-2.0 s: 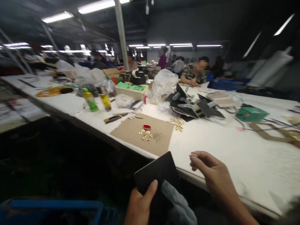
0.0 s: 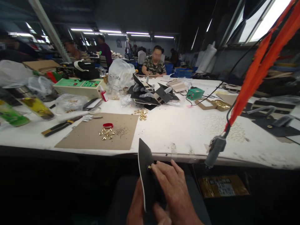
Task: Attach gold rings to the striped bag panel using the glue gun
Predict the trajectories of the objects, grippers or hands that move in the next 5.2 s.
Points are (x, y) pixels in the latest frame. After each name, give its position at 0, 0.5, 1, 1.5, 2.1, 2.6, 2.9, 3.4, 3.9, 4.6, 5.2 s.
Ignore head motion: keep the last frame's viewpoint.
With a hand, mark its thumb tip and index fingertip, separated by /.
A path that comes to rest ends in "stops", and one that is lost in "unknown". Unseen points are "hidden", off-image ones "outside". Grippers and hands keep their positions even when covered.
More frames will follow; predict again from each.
black and beige striped bag panel: (148, 178) (153, 195) (161, 200) (162, 178) (162, 173) (163, 163) (162, 155) (162, 152) (163, 152) (162, 169) (161, 170)
gold ring fitting: (150, 167) (153, 188) (161, 190) hidden hidden hidden hidden hidden hidden hidden hidden
right hand: (157, 192)/(153, 167) (160, 200)/(154, 186) (165, 206)/(160, 190) (163, 156)/(163, 158) (162, 143)/(164, 146) (165, 139)/(166, 135) (226, 144)/(221, 146) (227, 135)/(228, 136) (224, 138)/(229, 141) (221, 152)/(224, 156) (159, 143)/(159, 146)

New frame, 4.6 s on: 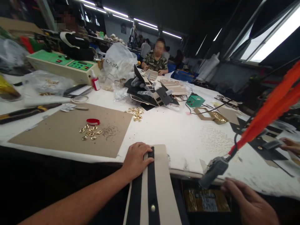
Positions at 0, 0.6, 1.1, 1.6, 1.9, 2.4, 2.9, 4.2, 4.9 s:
grey corded tool (glue gun): (214, 172) (214, 172) (214, 172) (214, 172) (212, 169) (182, 138) (171, 136) (175, 134) (222, 177)
left hand: (151, 160)/(152, 153) (153, 160)/(153, 154) (153, 159)/(154, 152) (153, 158)/(154, 152) (154, 159)/(154, 152) (155, 161)/(154, 152) (155, 161)/(154, 153) (154, 161)/(154, 152) (152, 157)/(149, 142)
right hand: (224, 179)/(223, 181) (153, 156)/(152, 158) (153, 154)/(153, 156) unknown

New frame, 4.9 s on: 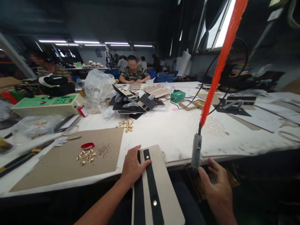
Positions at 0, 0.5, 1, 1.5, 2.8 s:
black and beige striped bag panel: (153, 189) (145, 185) (144, 189) stops
gold ring fitting: hidden hidden (146, 161) (150, 163) (140, 154)
left hand: (148, 159)/(141, 146) (144, 171)/(138, 160) (136, 172)/(141, 169) (139, 175)/(146, 171) (134, 163)/(143, 162)
right hand: (196, 166)/(202, 160) (152, 196)/(144, 188) (166, 185)/(162, 183) (150, 167)/(152, 168) (158, 160)/(159, 152)

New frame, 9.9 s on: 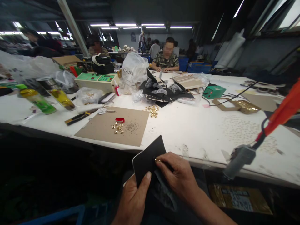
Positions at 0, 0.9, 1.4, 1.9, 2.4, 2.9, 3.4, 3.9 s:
black and beige striped bag panel: (154, 172) (161, 175) (170, 201) (176, 194) (171, 179) (168, 172) (169, 165) (180, 153)
gold ring fitting: (157, 161) (168, 165) (176, 196) (175, 179) hidden hidden hidden hidden
left hand: (151, 173)/(153, 168) (170, 201)/(166, 170) unknown
right hand: (159, 162)/(155, 163) (161, 201)/(174, 167) (186, 212)/(179, 194) (182, 188)/(174, 178) (177, 163)/(174, 167) (176, 147)/(176, 152) (174, 148)/(173, 150) (179, 151)/(178, 145)

